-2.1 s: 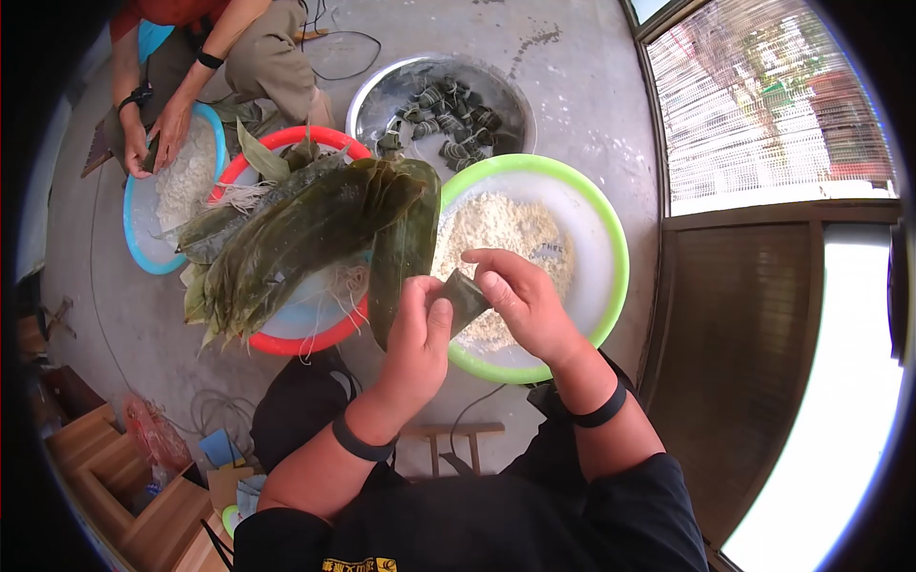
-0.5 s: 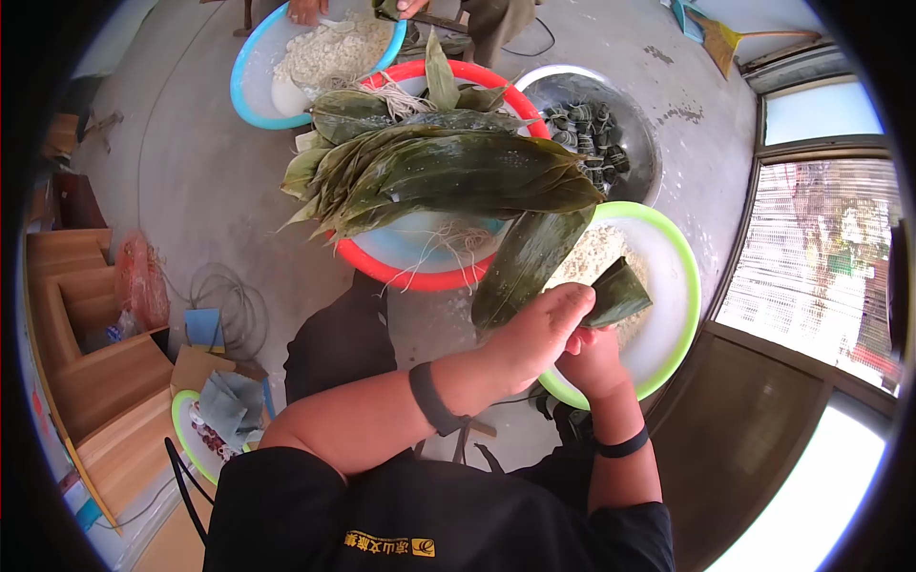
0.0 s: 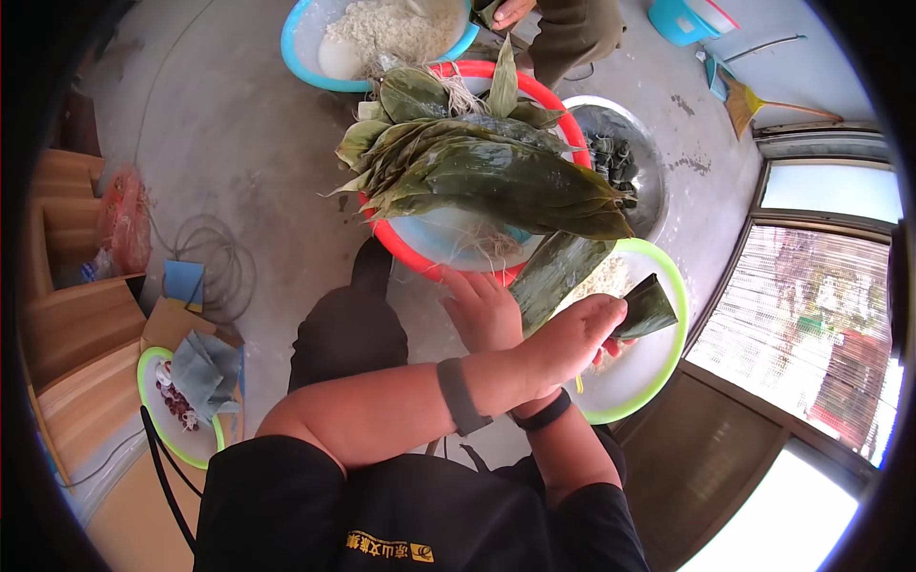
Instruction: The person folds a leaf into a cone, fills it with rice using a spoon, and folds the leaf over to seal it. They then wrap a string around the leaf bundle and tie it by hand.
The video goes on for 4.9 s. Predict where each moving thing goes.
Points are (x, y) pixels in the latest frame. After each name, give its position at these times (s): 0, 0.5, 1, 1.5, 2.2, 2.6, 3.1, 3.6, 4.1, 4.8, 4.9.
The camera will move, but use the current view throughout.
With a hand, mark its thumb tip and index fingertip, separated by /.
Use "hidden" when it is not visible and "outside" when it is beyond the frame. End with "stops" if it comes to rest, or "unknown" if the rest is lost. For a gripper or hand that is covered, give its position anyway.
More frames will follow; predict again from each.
folded green leaf rice bundle: (643, 310) (626, 310) (621, 307) (646, 340) (634, 361) (628, 363) (625, 371) (627, 362) (624, 344) (620, 340) (617, 340)
thin white string: hidden hidden hidden (621, 365) (615, 405) (627, 390) (623, 386) (629, 377) (629, 366) (622, 359) (621, 358)
left hand: (621, 302)/(629, 323) (601, 311)/(615, 326) (596, 305)/(614, 318) (618, 336)/(630, 344) (622, 355)/(620, 366) (619, 360)/(614, 362) (619, 376)/(615, 369) (617, 369)/(616, 360) (614, 356)/(610, 343) stops
right hand: (452, 305)/(441, 274) (639, 327)/(634, 321) (597, 407)/(592, 401) (629, 368)/(632, 355) (611, 420)/(619, 410) (642, 401)/(649, 397) (642, 393)/(648, 392) (644, 390)/(645, 389) (623, 390)/(632, 356) (618, 384)/(638, 361) (619, 380)/(637, 362)

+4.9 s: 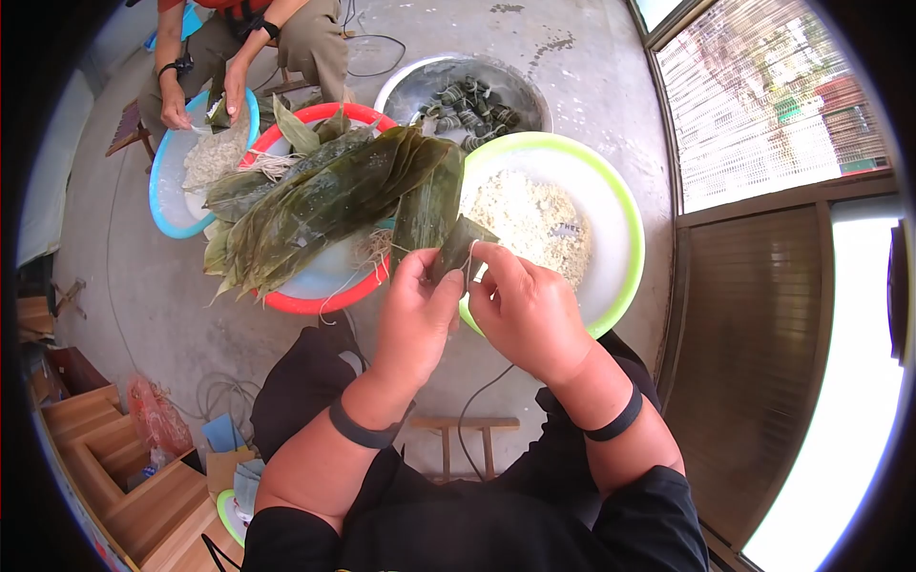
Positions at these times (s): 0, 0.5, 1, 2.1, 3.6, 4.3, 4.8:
folded green leaf rice bundle: (458, 249) (462, 251) (420, 225) (471, 322) (444, 356) (390, 278) (419, 260)
thin white string: (469, 263) (476, 265) (420, 257) (463, 265) (454, 283) (401, 265) (421, 271)
left hand: (457, 273)/(455, 258) (467, 272)/(460, 256) (399, 237)/(413, 231) (459, 338)/(458, 311) (431, 368)/(440, 343) (382, 274)/(376, 236) (398, 272)/(414, 258)
right hand: (481, 286)/(483, 253) (481, 283)/(487, 256) (474, 307)/(472, 287) (491, 294)/(495, 290) (472, 328)/(475, 327) (433, 296)/(420, 288) (436, 287)/(442, 302)

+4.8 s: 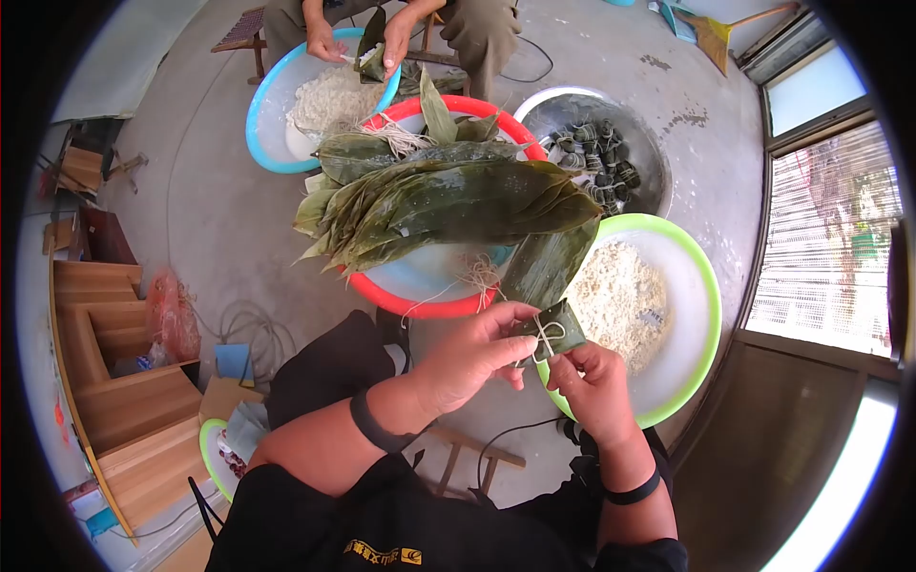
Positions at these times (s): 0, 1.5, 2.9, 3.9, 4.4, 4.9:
folded green leaf rice bundle: (552, 332) (598, 344) (571, 330) (534, 386) (530, 326) (547, 330)
thin white string: (545, 339) (584, 348) (564, 334) (552, 381) (542, 327) (523, 361)
left hand: (533, 339)/(544, 323) (582, 348)/(596, 330) (565, 336)/(556, 308) (526, 400)/(542, 374) (535, 333)/(539, 296) (522, 330)/(550, 310)
right hand: (551, 357)/(548, 371) (594, 356)/(599, 347) (578, 377)/(566, 377) (572, 380)/(576, 379) (560, 367)/(539, 354) (549, 369)/(545, 367)

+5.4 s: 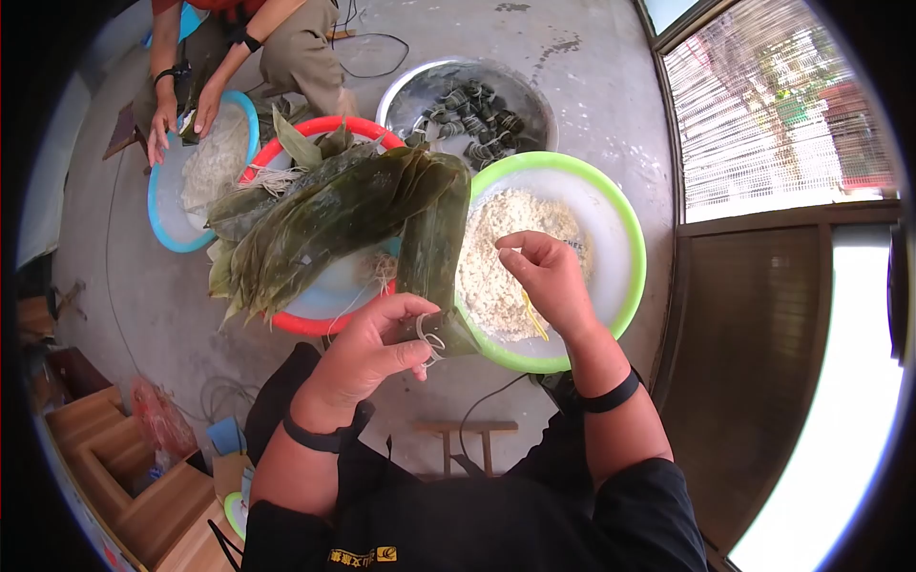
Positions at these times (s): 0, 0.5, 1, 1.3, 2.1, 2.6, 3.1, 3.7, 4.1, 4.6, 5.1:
folded green leaf rice bundle: (434, 335) (419, 292) (430, 288) (431, 288) (457, 294) (458, 293) (460, 290) (459, 290) (460, 293) stops
thin white string: (429, 340) (416, 291) (429, 291) (425, 290) (449, 298) (449, 299) (451, 296) (452, 300) (455, 305) (460, 302) (463, 302)
left hand: (429, 352)/(441, 315) (418, 299)/(414, 276) (422, 293)/(424, 273) (423, 290)/(424, 271) (457, 305)/(458, 289) (457, 305)/(461, 288) (452, 299)/(456, 282) (453, 300)/(460, 289) stops
right hand: (501, 255)/(498, 250) (453, 331)/(453, 326) (466, 318)/(465, 317) (463, 362)/(464, 344) (479, 312)/(470, 306) (471, 313)/(463, 303) (472, 306)/(472, 302) (478, 303)/(472, 295) (477, 301)/(469, 291) (477, 298)/(479, 287) (475, 292)/(479, 285)

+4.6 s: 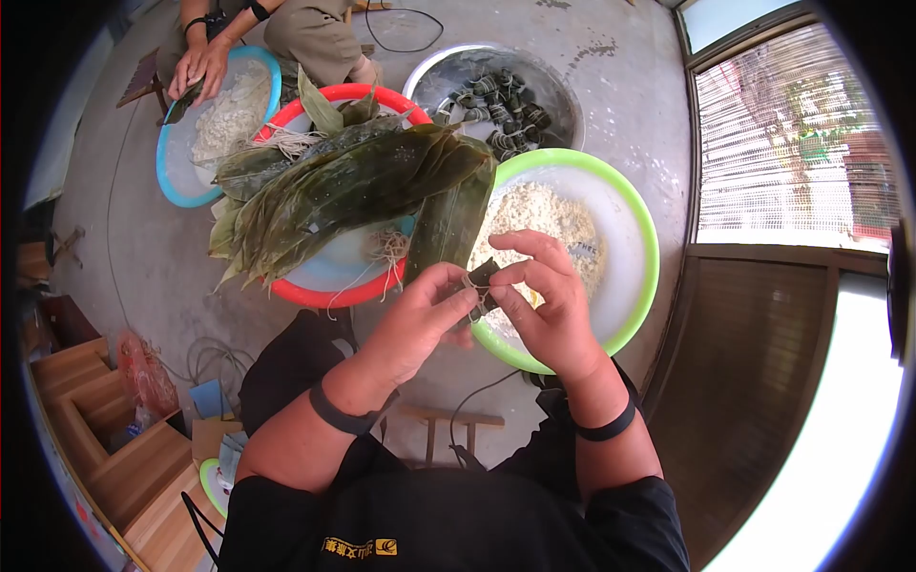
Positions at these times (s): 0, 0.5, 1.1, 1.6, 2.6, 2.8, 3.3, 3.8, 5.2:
thin white string: (478, 293) (480, 293) (485, 294) (487, 297) (490, 302) (488, 301) (486, 294) (492, 287) (500, 274)
left hand: (472, 289)/(476, 284) (472, 290)/(477, 284) (478, 295)/(482, 286) (478, 297)/(482, 290) (483, 305)/(488, 291) (482, 299)/(486, 291) (480, 305)/(477, 271) (471, 313)/(462, 306) (421, 251)/(440, 263)
right hand: (497, 291)/(501, 280) (496, 285)/(502, 278) (510, 272)/(512, 270) (514, 282)/(513, 276) (514, 283)/(517, 277) (515, 282)/(517, 278) (496, 286)/(497, 267) (506, 271)/(507, 262) (519, 264)/(513, 258)

